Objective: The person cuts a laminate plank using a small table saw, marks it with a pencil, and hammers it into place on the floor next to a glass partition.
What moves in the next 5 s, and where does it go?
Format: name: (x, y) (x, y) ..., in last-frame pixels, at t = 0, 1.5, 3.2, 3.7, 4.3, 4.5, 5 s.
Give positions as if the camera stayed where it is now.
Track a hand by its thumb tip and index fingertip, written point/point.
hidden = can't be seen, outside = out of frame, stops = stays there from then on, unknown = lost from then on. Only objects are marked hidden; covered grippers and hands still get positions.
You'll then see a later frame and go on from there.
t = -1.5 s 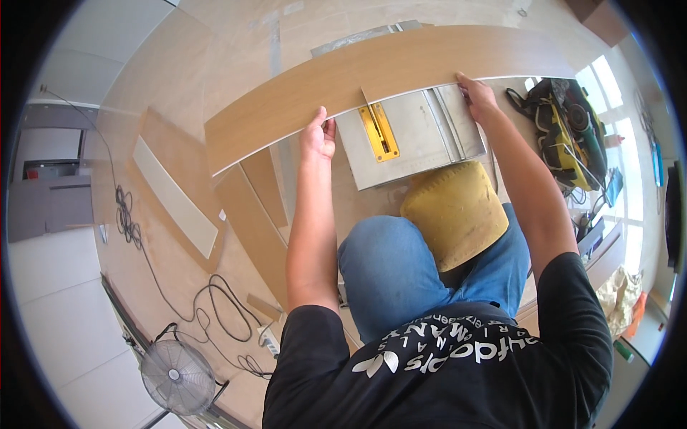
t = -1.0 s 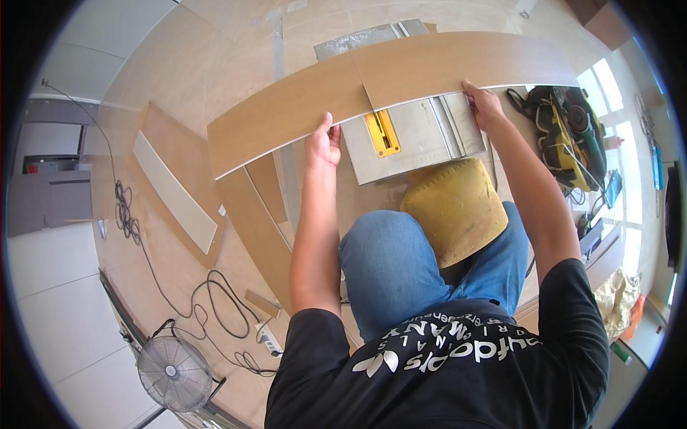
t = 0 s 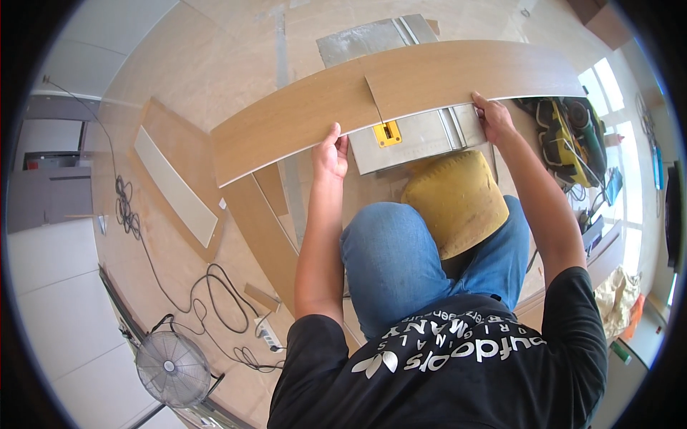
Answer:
medium-length laminate plank: (320, 110) (300, 134) (259, 195) (253, 262) (256, 313) (254, 313) (246, 309)
laminate plank offcut: hidden (482, 88) (593, 285) hidden hidden hidden hidden
long laminate plank: (263, 238) (263, 238) (263, 238) (263, 238) (263, 238) (263, 238) (222, 303)
left hand: (335, 124)/(329, 121) (341, 142)/(335, 138) (265, 181)/(276, 183) (277, 228)/(276, 229) (264, 285)/(265, 285) (257, 286)/(262, 283) (271, 279)/(276, 284)
right hand: (473, 92)/(472, 101) (483, 110)/(480, 119) (590, 312)/(592, 302) (546, 306)/(544, 305) (569, 234)/(568, 232) (561, 228)/(561, 226) (558, 217)/(558, 215)

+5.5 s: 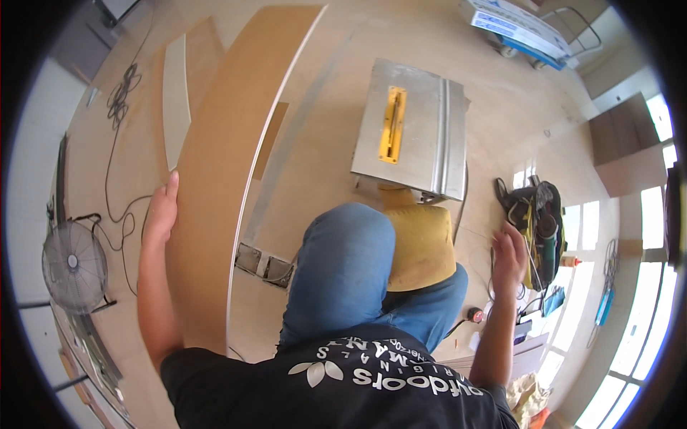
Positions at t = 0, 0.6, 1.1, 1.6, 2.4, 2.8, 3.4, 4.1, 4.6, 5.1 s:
long laminate plank: (218, 166) (457, 163) (380, 71) (357, 72) (357, 76) (354, 76) (356, 76) (358, 78) (355, 80) (351, 86)
left hand: (181, 173)/(189, 188) (334, 257)/(344, 241) (252, 79)/(261, 68) (297, 69)/(295, 66) (296, 78)/(294, 74) (295, 79)/(294, 75) (295, 80)/(293, 76) (295, 80)/(294, 77) (292, 86)/(291, 79) (291, 91)/(290, 86)
right hand: (505, 238)/(505, 227) (465, 211)/(452, 185) (517, 131)/(506, 116) (483, 116)/(483, 118) (474, 123)/(471, 129) (474, 124)/(473, 129) (474, 125)/(473, 131) (474, 127)/(473, 133) (474, 132)/(472, 137) (475, 139)/(472, 144)

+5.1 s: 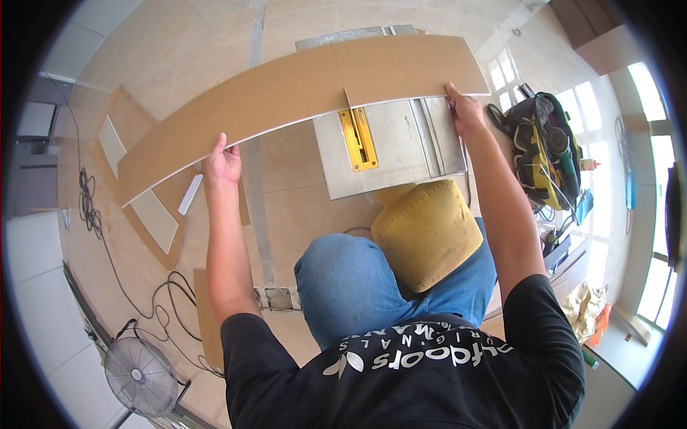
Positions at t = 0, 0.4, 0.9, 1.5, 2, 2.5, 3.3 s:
long laminate plank: (279, 90) (277, 99) (273, 110) (268, 122) (261, 133) (255, 142) (241, 157)
left hand: (220, 135)/(217, 128) (222, 142)/(217, 136) (222, 152)/(220, 144) (224, 163)/(221, 154) (225, 171)/(221, 161) (227, 178)/(224, 169) (228, 189)/(224, 178)

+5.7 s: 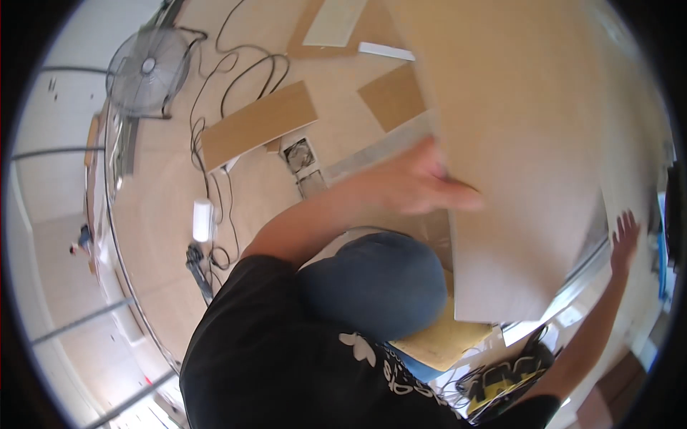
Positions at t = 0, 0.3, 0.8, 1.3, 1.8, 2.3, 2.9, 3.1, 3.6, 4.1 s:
medium-length laminate plank: (258, 124) (258, 124) (258, 124) (258, 124) (276, 120) (250, 118) hidden hidden hidden hidden
long laminate plank: (515, 150) (604, 255) (606, 295) (581, 297) (580, 265) (658, 226) hidden hidden (43, 322) (41, 294)
narrow laminate strip: (274, 145) (274, 145) (290, 143) (284, 170) (262, 136) (241, 125) hidden hidden hidden (52, 326)
left hand: (482, 201)/(503, 171) (533, 297)/(544, 279) (301, 148)/(291, 144) (299, 197)/(299, 192) (278, 138)/(282, 140) (271, 147)/(276, 145) unknown

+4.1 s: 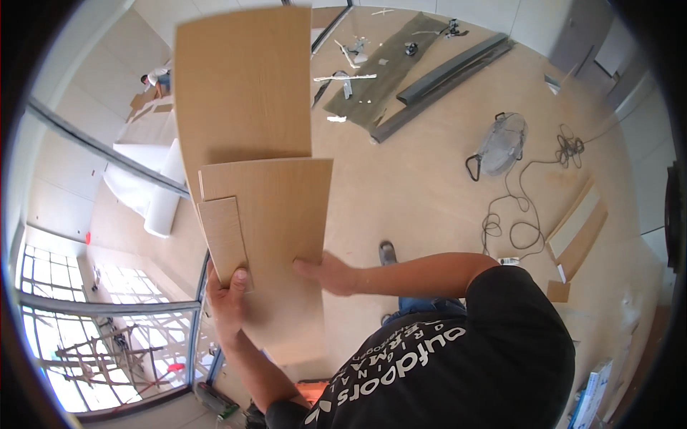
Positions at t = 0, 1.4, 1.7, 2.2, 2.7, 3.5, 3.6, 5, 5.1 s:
medium-length laminate plank: (274, 252) (272, 49) (283, 39) (306, 14) outside outside outside (268, 14) (270, 19)
long laminate plank: (249, 129) (277, 25) (288, 20) outside outside outside outside outside (281, 6)
narrow laminate strip: (224, 238) hidden hidden hidden hidden hidden hidden (255, 8) (258, 14)
left hand: (241, 268)/(238, 257) (267, 63)/(272, 69) (276, 48)/(280, 55) (298, 20)/(300, 27) outside/(318, 4) outside outside (259, 17)/(262, 21) (262, 22)/(265, 26)
right hand: (294, 264)/(282, 259) (254, 40)/(258, 43) (307, 12)/(308, 16) (357, 25)/(359, 29) outside outside outside outside outside

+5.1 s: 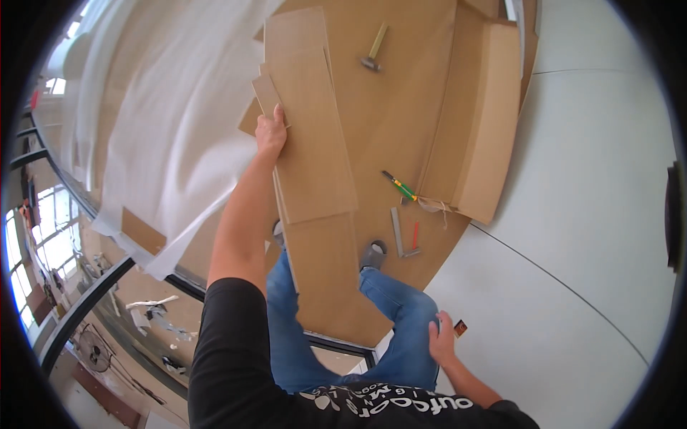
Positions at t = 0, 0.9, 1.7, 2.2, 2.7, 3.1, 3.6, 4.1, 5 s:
medium-length laminate plank: (311, 145) (331, 147) (331, 147) hidden hidden hidden hidden hidden hidden
long laminate plank: (320, 241) (341, 214) (341, 214) hidden hidden hidden hidden hidden hidden
narrow laminate strip: (266, 94) (241, 160) (270, 368) (266, 304) (250, 301) (248, 302) (254, 301) stops
left hand: (279, 106)/(267, 121) (240, 180)/(239, 180) (262, 378)/(257, 376) (251, 304)/(252, 299) (269, 307)/(268, 310) (263, 310)/(261, 310) (270, 309)/(269, 307) stops
right hand: (432, 325)/(438, 317) (374, 190)/(373, 182) (326, 177)/(324, 170) (250, 298)/(247, 298) (237, 293)/(237, 289) (230, 297)/(231, 292) (236, 296)/(235, 294) stops

